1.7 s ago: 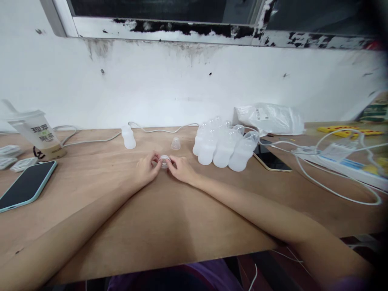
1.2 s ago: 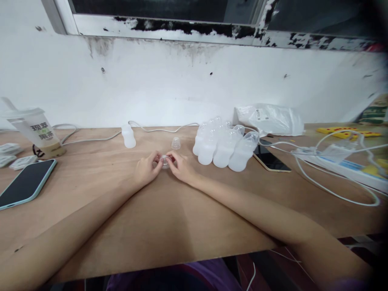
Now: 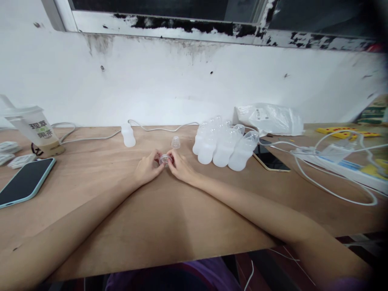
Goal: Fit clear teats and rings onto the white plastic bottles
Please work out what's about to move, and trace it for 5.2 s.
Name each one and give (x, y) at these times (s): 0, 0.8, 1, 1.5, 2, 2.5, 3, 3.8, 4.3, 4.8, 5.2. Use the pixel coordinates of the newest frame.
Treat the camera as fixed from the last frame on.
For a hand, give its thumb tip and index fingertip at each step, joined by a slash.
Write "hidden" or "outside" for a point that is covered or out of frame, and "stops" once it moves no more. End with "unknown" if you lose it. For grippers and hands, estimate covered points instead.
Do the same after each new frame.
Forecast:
white plastic bottle: (128, 136) (128, 136) (128, 136) (128, 136) (128, 136) (128, 136) (128, 136) (160, 155) (157, 151) (158, 154) (156, 155)
clear screw ring: (164, 160) (165, 160) (165, 161) (165, 160) (165, 160) (165, 160) (167, 156) (174, 152) (174, 149) (172, 149) (171, 152)
clear silicone teat: (164, 158) (165, 159) (165, 159) (165, 158) (165, 158) (165, 159) (167, 155) (175, 150) (176, 148) (176, 148) (176, 152)
left hand: (165, 163)/(162, 158) (164, 164)/(162, 159) (164, 164)/(162, 159) (164, 163)/(164, 158) (163, 164)/(163, 160) (163, 164)/(164, 160) (147, 148)/(142, 142) (165, 163)/(162, 153) (161, 160)/(157, 149) (159, 162)/(155, 152) (158, 160)/(154, 151)
right hand: (169, 160)/(166, 158) (167, 164)/(166, 158) (167, 163)/(165, 158) (167, 161)/(167, 157) (167, 161)/(167, 157) (167, 162)/(166, 157) (168, 156)/(165, 151) (176, 148)/(177, 145) (176, 148)/(176, 146) (172, 155)/(172, 144) (171, 160)/(171, 147)

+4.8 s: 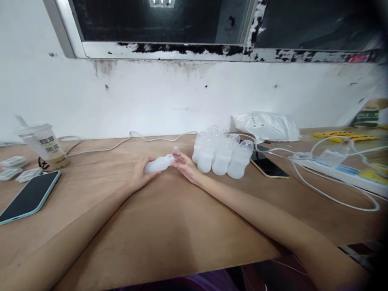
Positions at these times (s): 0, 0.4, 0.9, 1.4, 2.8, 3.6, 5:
clear screw ring: (172, 159) (171, 162) (171, 163) (170, 165) (169, 162) (162, 154) (169, 162)
clear silicone teat: (176, 158) (176, 162) (175, 162) (175, 165) hidden (165, 150) (173, 160)
clear dome cap: (175, 150) (175, 150) (175, 150) (175, 150) (175, 150) (169, 176) (180, 160)
right hand: (172, 165)/(172, 154) (172, 170)/(171, 157) (169, 167)/(169, 160) (168, 172)/(168, 159) (172, 156)/(170, 166) (174, 181)/(165, 173) (184, 160)/(186, 157)

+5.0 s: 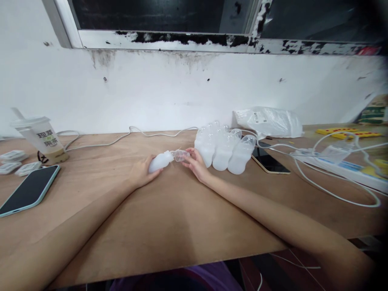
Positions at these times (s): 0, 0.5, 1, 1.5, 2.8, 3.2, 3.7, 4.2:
white plastic bottle: (160, 162) (161, 164) (162, 165) (163, 166) hidden (191, 152) (194, 151) (194, 154)
clear screw ring: (169, 157) (172, 160) (174, 160) (173, 161) hidden (192, 140) (196, 140) (196, 143)
clear silicone teat: (173, 155) (176, 157) (178, 158) (178, 158) hidden (193, 135) (197, 135) (197, 136)
clear dome cap: (180, 155) (179, 156) (181, 158) (179, 157) hidden (193, 135) (197, 135) (197, 136)
right hand: (184, 155)/(186, 152) (184, 156)/(184, 151) (180, 159)/(181, 152) (177, 164)/(179, 152) (162, 201)/(151, 201) (161, 201)/(151, 202) (164, 198)/(154, 203) (173, 189)/(162, 190)

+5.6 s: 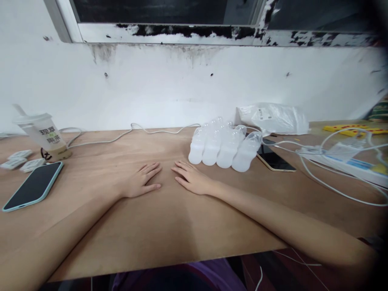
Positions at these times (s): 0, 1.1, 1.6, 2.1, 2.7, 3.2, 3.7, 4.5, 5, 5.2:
white plastic bottle: (196, 150) (196, 150) (196, 150) (196, 150) (196, 150) (194, 152) (165, 154) (142, 162) (145, 154) (147, 151)
clear screw ring: (198, 139) (198, 139) (198, 139) (198, 139) (198, 139) (184, 145) (169, 150) (154, 160) (148, 148) (146, 143)
clear silicone teat: (199, 133) (199, 133) (199, 133) (199, 133) (199, 133) hidden hidden (161, 159) (150, 144) (146, 138)
clear dome cap: (199, 133) (199, 133) (199, 133) (199, 133) (199, 133) (186, 141) (171, 149) (176, 151) (185, 145) (188, 143)

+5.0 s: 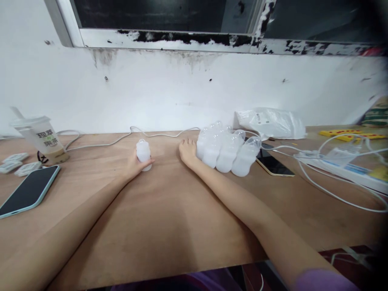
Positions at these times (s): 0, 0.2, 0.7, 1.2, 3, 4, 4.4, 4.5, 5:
white plastic bottle: (144, 157) (146, 154) (159, 164) (158, 162) (135, 142) stops
clear screw ring: (147, 151) (145, 146) (168, 162) (166, 158) (166, 163) (160, 152) stops
clear silicone teat: (149, 147) (145, 141) (158, 149) (171, 156) (164, 163) (169, 150) stops
right hand: (184, 145)/(182, 142) (172, 152)/(171, 141) (166, 160)/(167, 162) (171, 155)/(170, 152) (166, 162)/(165, 160) (170, 146)/(170, 146) (169, 150)/(168, 148) stops

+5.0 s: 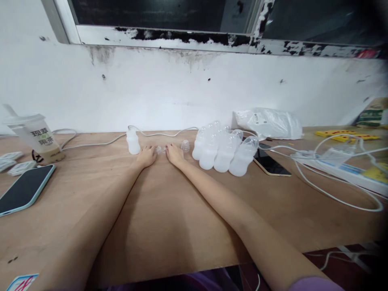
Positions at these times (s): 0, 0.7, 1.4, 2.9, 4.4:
white plastic bottle: (207, 156) (207, 156) (206, 158) (144, 151) (151, 166)
clear dome cap: (212, 138) (212, 138) hidden (180, 147) (183, 143)
clear teat with ring: (210, 143) (210, 143) hidden (150, 146) (166, 162)
left hand: (156, 153)/(157, 147) (151, 148)/(146, 141) (155, 153)/(156, 144) (154, 150)/(149, 143) (167, 174)/(168, 150)
right hand: (166, 148)/(166, 149) (173, 148)/(175, 143) (198, 140)/(199, 131) (180, 148)/(180, 146) (168, 154)/(165, 153)

